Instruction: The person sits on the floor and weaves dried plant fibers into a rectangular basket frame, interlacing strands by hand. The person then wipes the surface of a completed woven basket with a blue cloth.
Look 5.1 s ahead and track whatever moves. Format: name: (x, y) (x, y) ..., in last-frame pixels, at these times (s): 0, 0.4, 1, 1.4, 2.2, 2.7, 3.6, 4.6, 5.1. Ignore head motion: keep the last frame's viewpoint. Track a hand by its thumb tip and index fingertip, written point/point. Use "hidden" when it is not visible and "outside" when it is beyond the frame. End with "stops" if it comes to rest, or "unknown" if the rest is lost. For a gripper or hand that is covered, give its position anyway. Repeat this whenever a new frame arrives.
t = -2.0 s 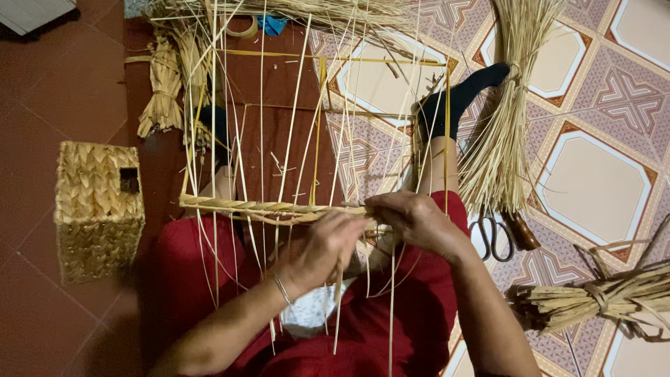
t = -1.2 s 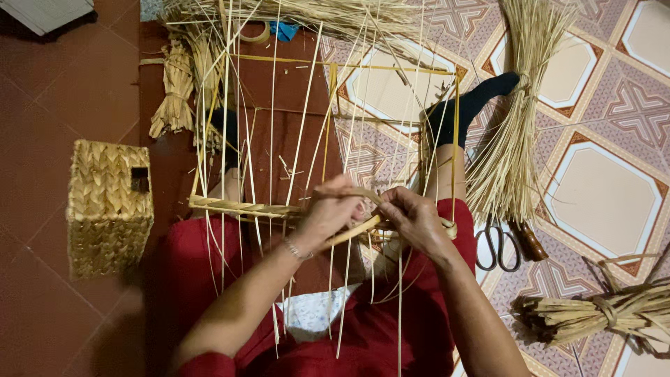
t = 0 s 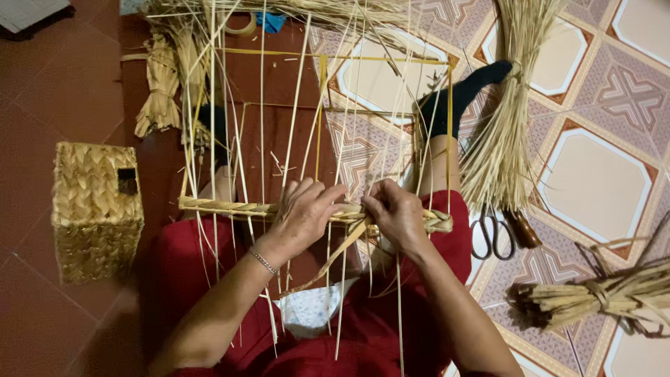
rectangular wire basket frame with ribs and braided edge: (319, 159) (318, 140) (340, 136) (340, 135) (336, 138) (356, 143) (356, 143) (312, 168) (306, 169)
tied bundle of wide dried fibers: (597, 296) (597, 296) (636, 280) (621, 277) (581, 255) (605, 260) (628, 259) (548, 275) (548, 275)
long dried fiber strand: hidden hidden hidden hidden hidden hidden (467, 265) (120, 206) (199, 220)
left hand: (340, 210)/(342, 192) (331, 203)/(327, 200) (330, 202)/(325, 196) (331, 200)/(327, 195) (330, 203)/(328, 195) (417, 280)/(418, 274) (416, 263)/(422, 264) outside (277, 216)/(286, 214)
right hand: (367, 200)/(373, 202) (415, 213)/(417, 205) (542, 308)/(544, 301) (509, 277)/(511, 281) (525, 260)/(528, 272) (544, 270)/(556, 268) (565, 274)/(577, 263) (434, 223)/(434, 214) (361, 211)/(362, 207)

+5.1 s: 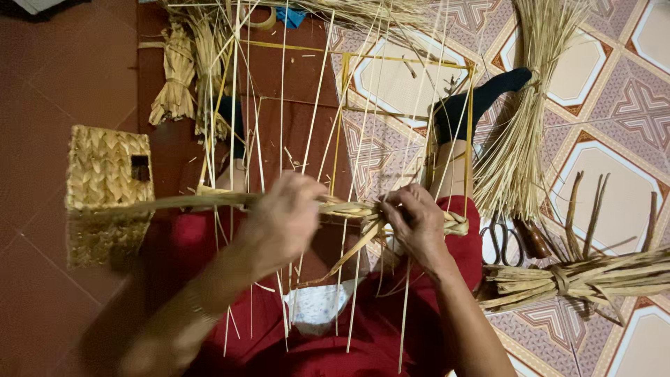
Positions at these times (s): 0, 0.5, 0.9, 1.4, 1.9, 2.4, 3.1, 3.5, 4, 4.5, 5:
rectangular wire basket frame with ribs and braided edge: (337, 155) (334, 149) (335, 147) (334, 146) (336, 151) (340, 148) (338, 152) (340, 152) (336, 137) (366, 138) (358, 147)
tied bundle of wide dried fibers: (576, 281) (576, 281) (576, 281) (576, 281) (576, 281) (576, 281) (576, 281) (576, 281) (598, 262) (577, 277) (577, 277)
long dried fiber strand: (225, 200) (260, 203) (261, 203) (258, 199) (251, 214) (252, 115) (302, 263) (317, 253) stops
left hand: (305, 200)/(314, 198) (376, 207)/(373, 204) (377, 217)/(371, 209) (354, 211)/(360, 207) (350, 203)/(356, 200) (353, 191)/(360, 198) (335, 206)/(328, 207) (322, 201)/(319, 199) (310, 199)/(309, 196) (335, 212)/(331, 202) (323, 243)/(339, 249)
right hand: (384, 202)/(385, 198) (389, 220)/(392, 213) (385, 198)/(396, 180) (373, 210)/(368, 198) (378, 206)/(377, 205) (373, 203)/(372, 199) (364, 198)/(367, 203) (494, 228)/(495, 221) (508, 282)/(506, 272) (482, 276)/(489, 271) (400, 280)/(412, 265)

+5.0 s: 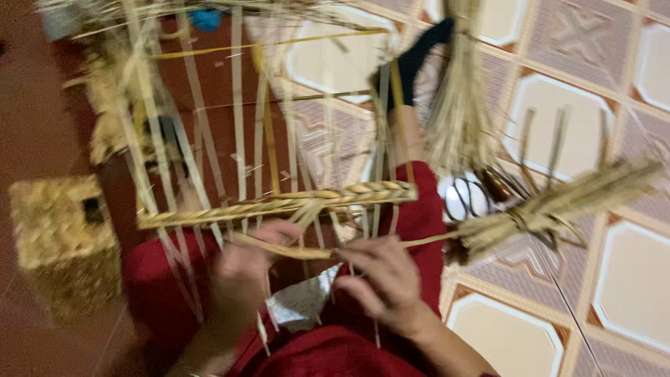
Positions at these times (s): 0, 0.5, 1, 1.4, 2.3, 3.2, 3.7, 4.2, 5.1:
rectangular wire basket frame with ribs and braided edge: (270, 147) (248, 165) (237, 160) (243, 158) (239, 161) (245, 165) (250, 161) (243, 165) (261, 167)
long dried fiber strand: (269, 260) (269, 260) (269, 260) (269, 260) (147, 159) (174, 180) hidden hidden hidden
long dried fiber strand: (335, 252) outside (163, 236) (175, 236) (173, 254) (77, 190) (179, 249) (177, 218) (182, 219)
left hand: (255, 252)/(275, 254) (4, 227)/(23, 231) (292, 195)/(292, 195) (309, 202)/(305, 200) (277, 198)/(276, 190) (275, 209)/(281, 201) (255, 216)/(257, 219) (263, 241)/(256, 225) (266, 199)/(274, 199)
right hand: (345, 270)/(351, 253) (320, 199)/(314, 188) (309, 203)/(309, 197) (313, 202)/(313, 196) (300, 204)/(299, 198) (299, 201)/(298, 201) (295, 193)/(296, 195) (277, 200)/(268, 191) (289, 189)/(296, 176)

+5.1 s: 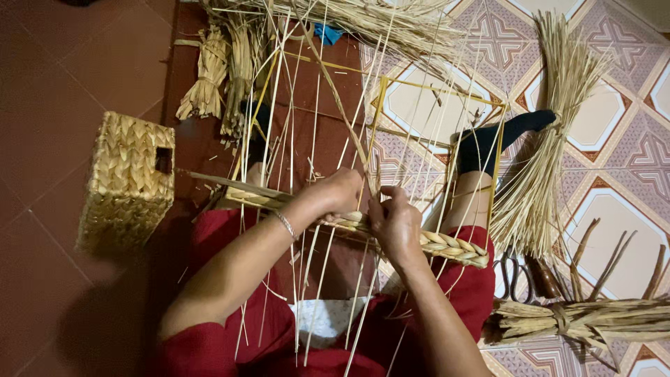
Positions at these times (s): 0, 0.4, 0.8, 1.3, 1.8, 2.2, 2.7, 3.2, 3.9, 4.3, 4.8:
rectangular wire basket frame with ribs and braided edge: (366, 173) (367, 172) (366, 169) (364, 164) (365, 167) (354, 159) (356, 151) stops
long dried fiber strand: (267, 193) (266, 192) (224, 234) (242, 215) (280, 218) (289, 233) (281, 225) (288, 219) (278, 220) (262, 224) (262, 224)
left hand: (344, 201)/(350, 204) (356, 194)/(355, 192) (343, 197)/(343, 189) (323, 193)/(321, 197) (256, 168)/(266, 173) (246, 190)/(264, 207) (248, 184)/(266, 197) (251, 187)/(267, 200) (241, 182)/(254, 201) (202, 183)/(231, 193) (322, 191)/(320, 183)
right hand: (374, 200)/(383, 190) (362, 216)/(355, 208) (368, 212)/(366, 187) (446, 218)/(447, 208) (478, 235)/(465, 235) (480, 208)/(470, 211) (421, 238)/(419, 229) (413, 207)/(396, 207) (404, 202)/(388, 209) (401, 203)/(390, 196) (400, 248)/(414, 231)

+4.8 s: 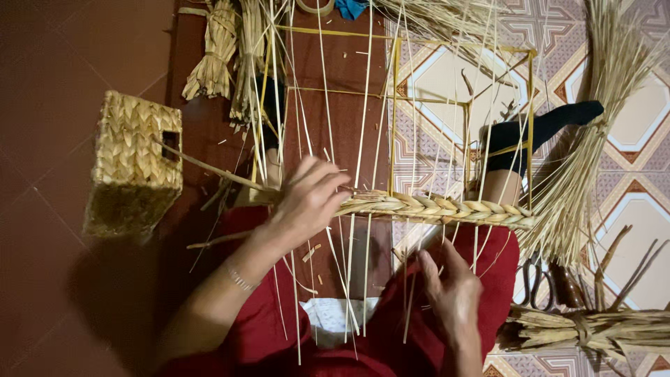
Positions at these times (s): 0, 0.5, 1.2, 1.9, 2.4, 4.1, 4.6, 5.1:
long dried fiber strand: (241, 236) (241, 217) (241, 192) (309, 99) (255, 187) hidden (265, 182) (265, 182)
long dried fiber strand: hidden hidden hidden hidden hidden (554, 330) (476, 346) (114, 229)
left hand: (350, 192)/(349, 183) (356, 203)/(357, 208) (320, 191)/(321, 187) (361, 183)/(362, 187) (330, 195)/(323, 189) unknown
right hand: (428, 254)/(444, 236) (389, 198)/(384, 184) (375, 201)/(372, 200) (389, 194)/(384, 194) (375, 197)/(369, 198) (491, 321)/(501, 328) (357, 301)/(373, 290) (440, 244)/(434, 236)

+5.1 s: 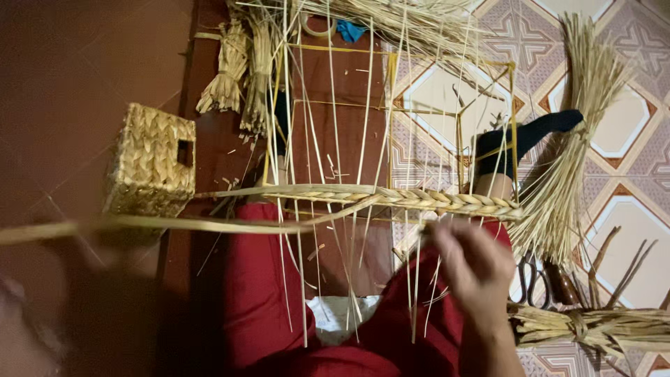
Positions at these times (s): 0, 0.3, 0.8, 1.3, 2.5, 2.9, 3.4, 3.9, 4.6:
long dried fiber strand: (262, 191) (260, 192) (257, 193) (258, 191) (262, 183) (256, 156) hidden hidden hidden
long dried fiber strand: (136, 222) (165, 191) (260, 204) (267, 207) (256, 207) (261, 234) (305, 218) (268, 221) (274, 97)
left hand: (73, 204)/(96, 189) (222, 171)/(225, 164) (360, 187)/(358, 186) (356, 204)/(354, 201) (361, 163)/(354, 170) (343, 197)/(344, 199) (317, 188)/(312, 193) (313, 217)/(305, 204) (329, 181)/(329, 186)
right hand: (431, 234)/(426, 228) (381, 180)/(381, 171) (381, 194)/(381, 190) (378, 183)/(381, 171) (362, 195)/(360, 191) (361, 189)/(358, 184) (357, 186)/(356, 192) (352, 183)/(353, 164) (353, 192)/(350, 190)

